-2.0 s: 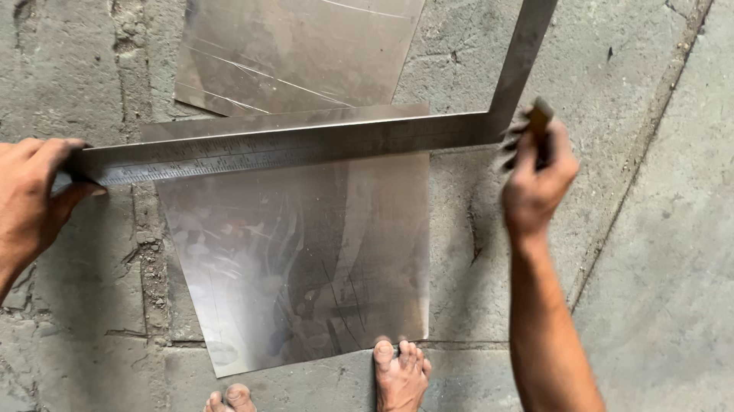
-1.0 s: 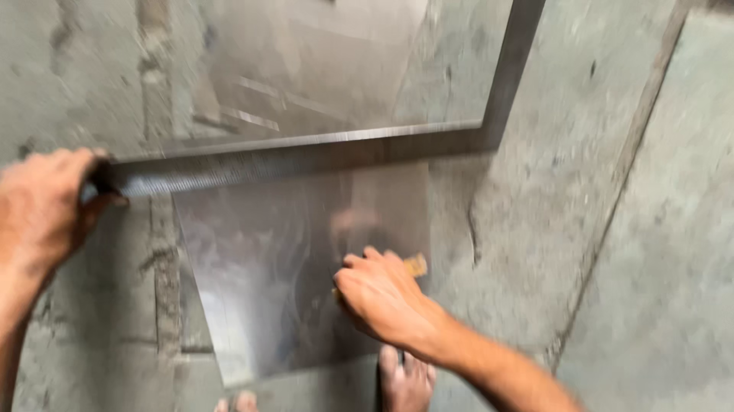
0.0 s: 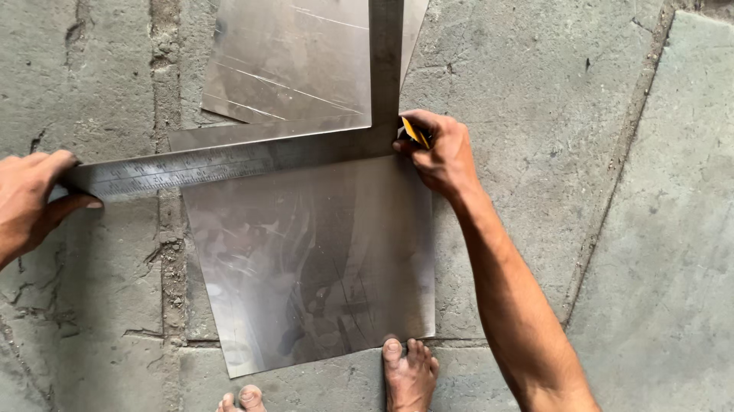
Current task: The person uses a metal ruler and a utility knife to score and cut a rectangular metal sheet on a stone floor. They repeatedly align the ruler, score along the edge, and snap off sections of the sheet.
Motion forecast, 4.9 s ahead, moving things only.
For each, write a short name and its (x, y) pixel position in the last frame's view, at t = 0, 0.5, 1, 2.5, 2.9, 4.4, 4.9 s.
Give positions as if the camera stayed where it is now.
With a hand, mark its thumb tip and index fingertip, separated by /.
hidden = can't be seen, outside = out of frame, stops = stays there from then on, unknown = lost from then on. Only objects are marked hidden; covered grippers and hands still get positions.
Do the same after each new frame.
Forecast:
steel L-shaped square ruler: (247, 159) (242, 157) (248, 133) (250, 122) (239, 113) (277, 54) (262, 50)
yellow utility knife: (414, 133) (411, 126) (467, 134) (278, 295) (238, 329) hidden hidden
left hand: (96, 205)/(75, 180) (101, 203)/(78, 178) (109, 151)/(102, 135) (104, 129)/(108, 122) (95, 114)/(104, 115) (144, 82)/(136, 47) (110, 73)/(103, 51)
right hand: (403, 143)/(396, 124) (399, 141)/(403, 126) (456, 145)/(448, 112) (273, 278)/(270, 275) (244, 321)/(229, 295) unknown

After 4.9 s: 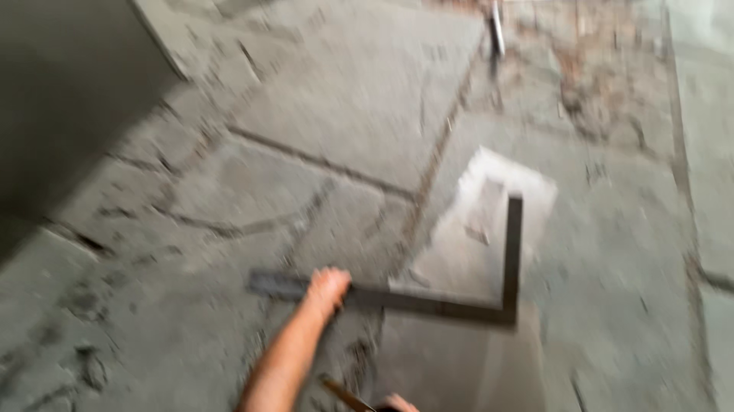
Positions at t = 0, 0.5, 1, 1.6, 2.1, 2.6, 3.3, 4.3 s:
steel L-shaped square ruler: (415, 304) (399, 312) (408, 324) (408, 327) (411, 326) (414, 330) (410, 326) (410, 324)
yellow utility knife: hidden hidden (416, 346) (420, 354) (419, 347) (416, 363) (415, 349) (415, 344)
left hand: (341, 299)/(344, 290) (330, 307)/(331, 300) (337, 318)/(338, 311) (338, 323)/(339, 314) (338, 322)/(341, 314) (341, 328)/(344, 313) (334, 324)/(338, 315) (341, 328)/(345, 311)

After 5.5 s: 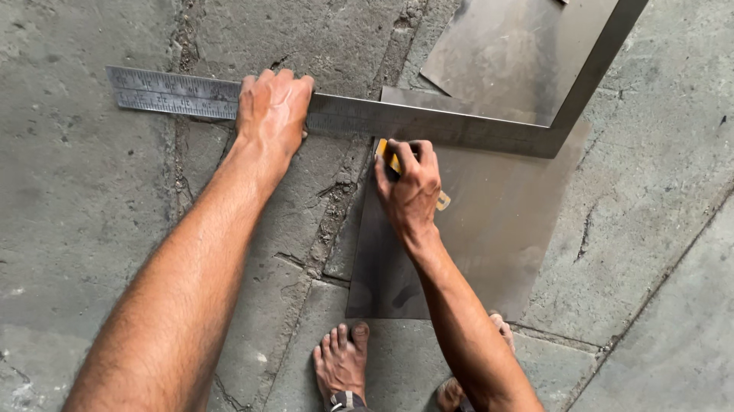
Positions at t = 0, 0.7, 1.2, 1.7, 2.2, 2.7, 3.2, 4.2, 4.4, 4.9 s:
steel L-shaped square ruler: (405, 122) (413, 127) (409, 127) (403, 123) (387, 139) (453, 237) (442, 235) stops
yellow utility knife: (405, 171) (415, 176) (412, 174) (551, 294) outside (566, 236) (553, 236) (516, 269) (515, 272) (517, 278)
left hand: (298, 122)/(300, 100) (301, 124)/(304, 98) (300, 122)/(302, 102) (296, 121)/(302, 99) (297, 146)/(288, 129) (366, 253)/(364, 224) (358, 247)/(351, 218) (367, 244)/(368, 207) (363, 248)/(388, 192) (363, 247)/(394, 195)
right hand: (380, 160)/(393, 145) (386, 158)/(399, 152) (385, 165)/(397, 149) (319, 276)/(325, 270) (615, 392)/(617, 379) (558, 239)/(575, 219) (546, 240)/(554, 223) (501, 263)/(514, 252) (499, 261)/(509, 250) (502, 269)/(513, 256)

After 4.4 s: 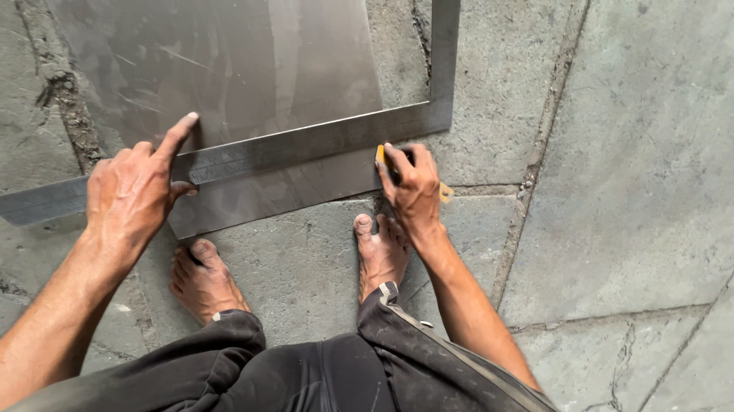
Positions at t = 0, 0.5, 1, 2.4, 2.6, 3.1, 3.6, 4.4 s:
steel L-shaped square ruler: (298, 147) (298, 144) (299, 147) (295, 152) (297, 153) (298, 154) (295, 159) (207, 180)
yellow utility knife: (403, 169) (401, 176) (401, 179) (371, 220) (384, 197) (382, 184) (379, 208) (385, 123)
left hand: (193, 193)/(187, 116) (189, 191)/(190, 116) (190, 194)/(192, 116) (188, 188)/(193, 116) (192, 188)/(196, 117) (193, 192)/(197, 121) (189, 195)/(200, 128) (117, 222)/(118, 168)
right hand: (380, 160)/(388, 143) (381, 169)/(388, 150) (377, 169)/(384, 152) (340, 220)/(346, 205) (361, 190)/(368, 174) (363, 180)/(372, 162) (366, 199)/(377, 185) (377, 137)/(379, 121)

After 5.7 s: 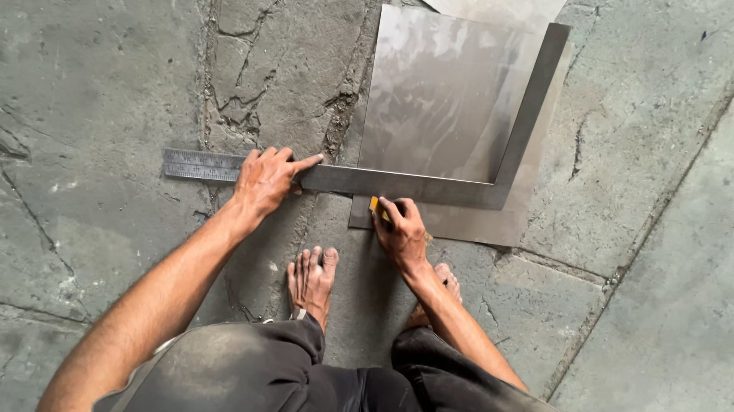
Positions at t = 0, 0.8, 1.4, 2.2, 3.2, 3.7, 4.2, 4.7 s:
steel L-shaped square ruler: (384, 184) (385, 180) (383, 185) (380, 173) (385, 175) (385, 178) (383, 176) (399, 175)
yellow utility knife: (389, 217) (391, 213) (386, 221) (388, 243) (384, 208) (391, 218) (382, 209) (408, 247)
left hand: (297, 184)/(320, 156) (297, 184)/(320, 155) (297, 182)/(321, 155) (297, 176)/(322, 148) (299, 171)/(326, 149) (300, 173)/(324, 147) (298, 170)/(322, 145) (303, 175)/(336, 149)
right hand: (377, 212)/(383, 196) (376, 212)/(383, 196) (372, 219)/(375, 203) (361, 241)/(366, 231) (372, 207)/(378, 190) (374, 217)/(376, 208) (369, 202)/(374, 185) (394, 255)/(402, 240)

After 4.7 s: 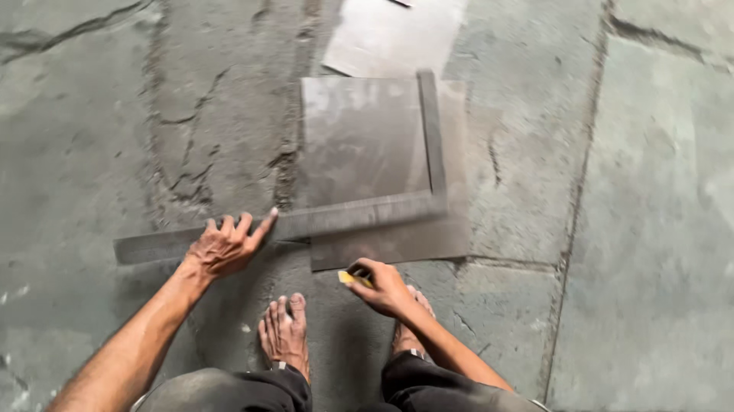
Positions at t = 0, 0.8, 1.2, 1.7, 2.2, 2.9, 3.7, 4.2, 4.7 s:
steel L-shaped square ruler: (333, 219) (414, 162) (403, 160) (398, 155) (395, 154) (399, 154) (396, 156) (393, 165) (389, 159)
yellow utility knife: (356, 278) (435, 310) hidden hidden hidden (407, 337) (406, 339) (458, 292) (402, 95)
left hand: (249, 237)/(273, 208) (381, 162)/(396, 154) (383, 127)/(416, 81) (379, 111)/(408, 79) (377, 108)/(405, 77) (378, 112)/(403, 80) (377, 114)/(407, 78) (382, 117)/(395, 67) (382, 127)/(388, 63)
right hand: (345, 288)/(349, 274) (413, 309)/(437, 287) (393, 323)/(418, 314) (391, 332)/(414, 320) (396, 330)/(419, 323) (396, 332)/(418, 322) (393, 338)/(415, 324) (456, 283)/(456, 278) (405, 114)/(405, 98)

